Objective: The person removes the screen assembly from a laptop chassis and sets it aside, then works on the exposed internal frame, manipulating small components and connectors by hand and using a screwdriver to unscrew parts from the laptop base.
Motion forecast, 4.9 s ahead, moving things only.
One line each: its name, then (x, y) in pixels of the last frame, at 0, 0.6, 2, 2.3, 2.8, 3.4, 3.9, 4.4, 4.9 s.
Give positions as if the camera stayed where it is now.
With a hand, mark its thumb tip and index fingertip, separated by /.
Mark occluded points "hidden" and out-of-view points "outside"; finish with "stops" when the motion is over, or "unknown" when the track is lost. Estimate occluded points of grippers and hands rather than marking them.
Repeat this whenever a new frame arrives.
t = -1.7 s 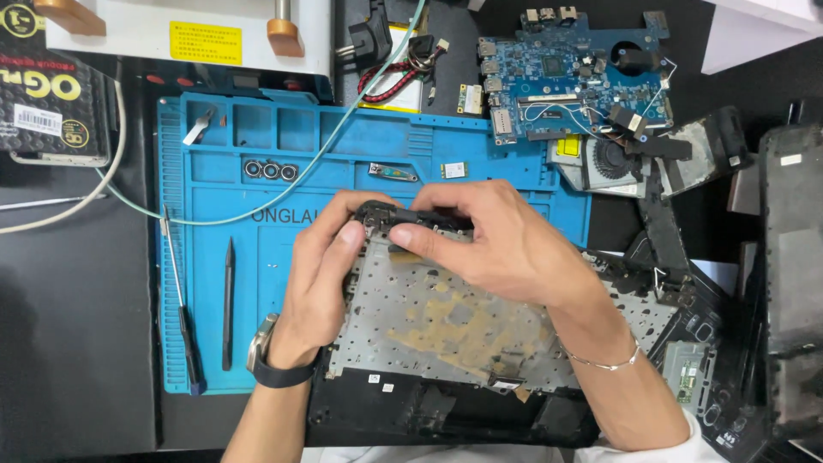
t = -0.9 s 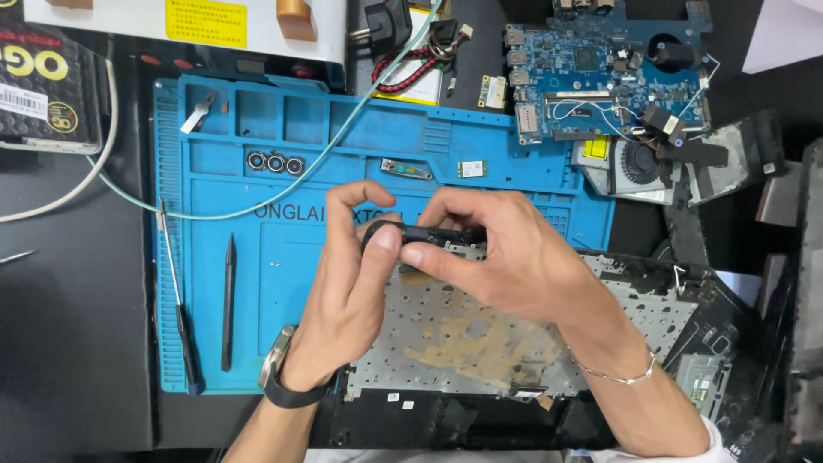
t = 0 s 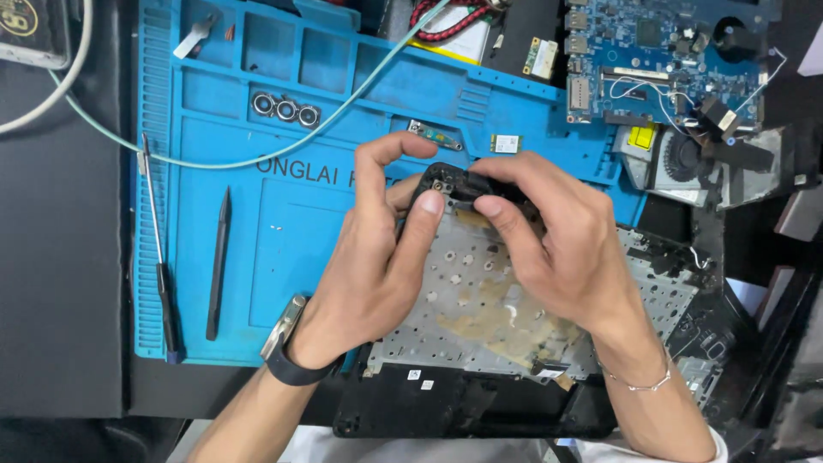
laptop palmrest chassis with metal keyboard plate: (521, 322) (504, 321) (526, 320) (528, 324) (532, 328) (540, 327) (548, 325) (545, 326) (539, 332)
left hand: (434, 200)/(420, 151) (432, 198)/(416, 152) (434, 203)/(416, 156) (431, 202)/(413, 157) (435, 199)/(416, 165) (435, 207)/(410, 175) (430, 205)/(428, 191) (426, 214)/(419, 247) (424, 214)/(419, 245)
right hand: (478, 200)/(481, 172) (478, 187)/(480, 169) (452, 271)/(479, 173) (457, 230)/(472, 182) (444, 250)/(455, 203) (448, 251)/(460, 208) (455, 247)/(463, 216) (455, 249)/(463, 220) (445, 246)/(467, 242)

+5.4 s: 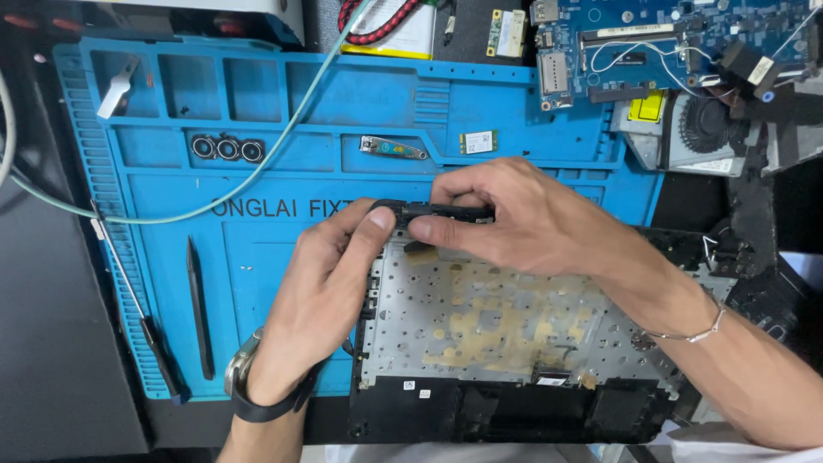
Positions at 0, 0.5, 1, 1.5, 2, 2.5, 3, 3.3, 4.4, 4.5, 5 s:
left hand: (383, 212)/(399, 230) (389, 225)/(406, 243) (387, 233)/(407, 235) (393, 236)/(410, 234) (391, 239)/(409, 218) (393, 239)/(396, 256) (396, 237)/(403, 212) (394, 239)/(407, 216) (389, 240)/(396, 229) (408, 266)/(401, 206) (401, 265)/(390, 224)
right hand: (414, 237)/(452, 247) (414, 250)/(445, 243) (412, 259)/(446, 246) (424, 274)/(441, 232) (425, 275)/(443, 240) (416, 259)/(446, 247) (414, 256)/(449, 241) (415, 260)/(444, 239) (419, 271)/(450, 240) (420, 282)/(444, 231) (413, 316)/(422, 209)

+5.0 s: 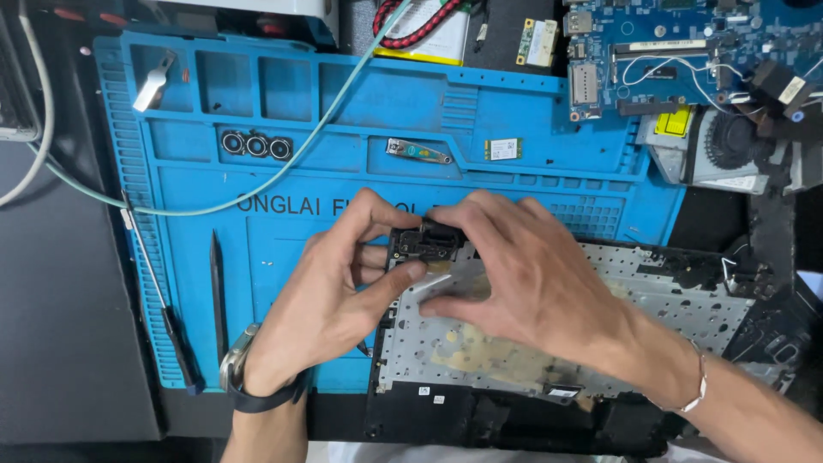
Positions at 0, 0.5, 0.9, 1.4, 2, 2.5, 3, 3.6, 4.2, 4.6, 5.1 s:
left hand: (419, 272)/(410, 231) (405, 257)/(419, 210) (406, 254)/(417, 214) (411, 244)/(426, 217) (410, 239)/(421, 223) (408, 235)/(420, 228) (412, 241)/(421, 223) (414, 256)/(422, 207) (413, 258)/(421, 205) (412, 246)/(420, 233) (414, 247)/(419, 230)
right hand: (428, 324)/(442, 218) (432, 293)/(441, 216) (431, 281)/(437, 214) (429, 277)/(443, 217) (430, 270)/(448, 227) (446, 257)/(447, 221) (451, 262)/(447, 224) (452, 266)/(445, 221) (429, 271)/(444, 223) (426, 270)/(444, 224) (431, 258)/(449, 227)

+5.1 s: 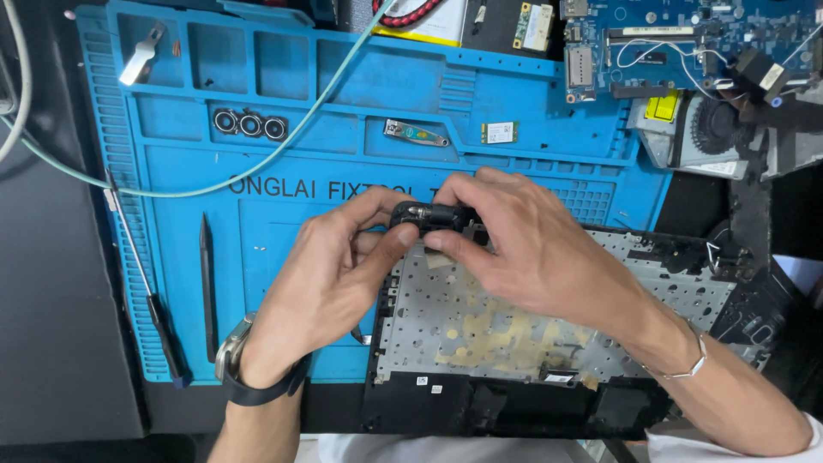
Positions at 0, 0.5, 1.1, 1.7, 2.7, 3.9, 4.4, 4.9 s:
laptop palmrest chassis with metal keyboard plate: (540, 331) (540, 331) (546, 331) (557, 334) (491, 341) (495, 336) (497, 330) (499, 317)
left hand: (412, 234)/(418, 217) (403, 229)/(413, 222) (406, 222)/(421, 212) (472, 271)/(474, 244) (382, 256)/(360, 230) (453, 189)/(437, 170) (431, 168)/(417, 154) (441, 138)/(427, 132)
right hand: (430, 245)/(448, 214) (428, 249)/(448, 216) (440, 254)/(451, 215) (748, 400)/(803, 384) (707, 320)/(742, 298) (697, 262)/(704, 254) (759, 259)/(778, 253) (779, 252)/outside

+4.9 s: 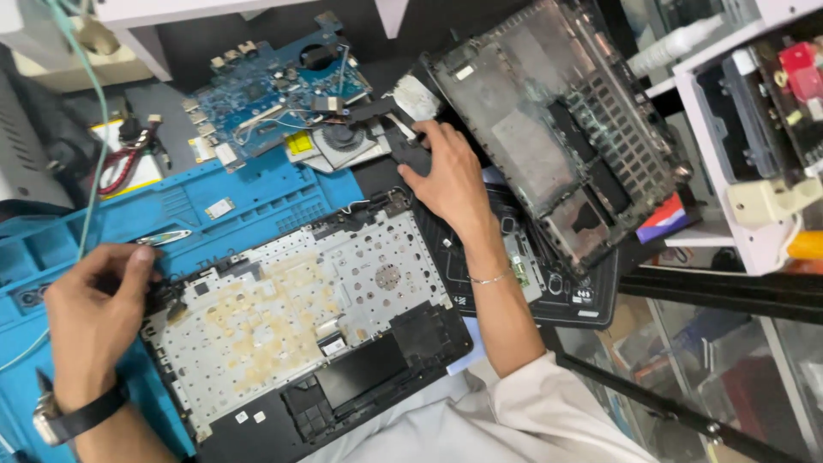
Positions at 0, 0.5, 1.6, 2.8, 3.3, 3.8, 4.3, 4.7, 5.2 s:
black-handled screwdriver: hidden hidden (26, 444) outside (415, 259) (407, 258) (423, 269) (410, 259) (386, 278)
left hand: (149, 257)/(152, 259) (119, 258)/(121, 267) outside outside (384, 289)/(382, 279) (380, 290)/(375, 278) (388, 296)/(387, 283) (378, 288)/(374, 279) (353, 314)/(350, 303)
right hand: (405, 169)/(419, 130) (407, 158)/(418, 127) (473, 290)/(478, 272) (464, 283)/(473, 269) (466, 287)/(473, 272) (467, 286)/(474, 271) (465, 287)/(474, 272) (464, 290)/(473, 276) (475, 290)/(485, 282)

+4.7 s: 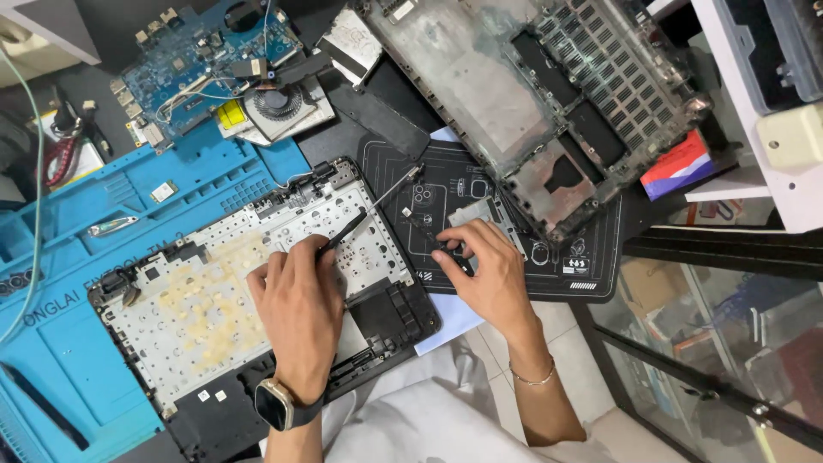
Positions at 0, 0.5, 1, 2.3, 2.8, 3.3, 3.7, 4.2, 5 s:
black-handled screwdriver: (355, 224) (328, 245) (294, 333) (305, 301) (132, 340) (62, 286) (71, 297) (72, 304) outside
left hand: (327, 257)/(322, 247) (298, 286)/(294, 275) (232, 356)/(242, 347) (278, 317)/(278, 304) (96, 358)/(96, 351) (24, 301)/(26, 295) (26, 311)/(25, 310) (36, 317)/(29, 313) outside
right hand: (436, 254)/(444, 238) (450, 254)/(459, 244) (401, 296)/(401, 272) (428, 274)/(432, 242) (241, 287)/(238, 275) (197, 247)/(194, 239) (201, 260)/(192, 251) (206, 258)/(196, 251) (191, 296)/(151, 264)

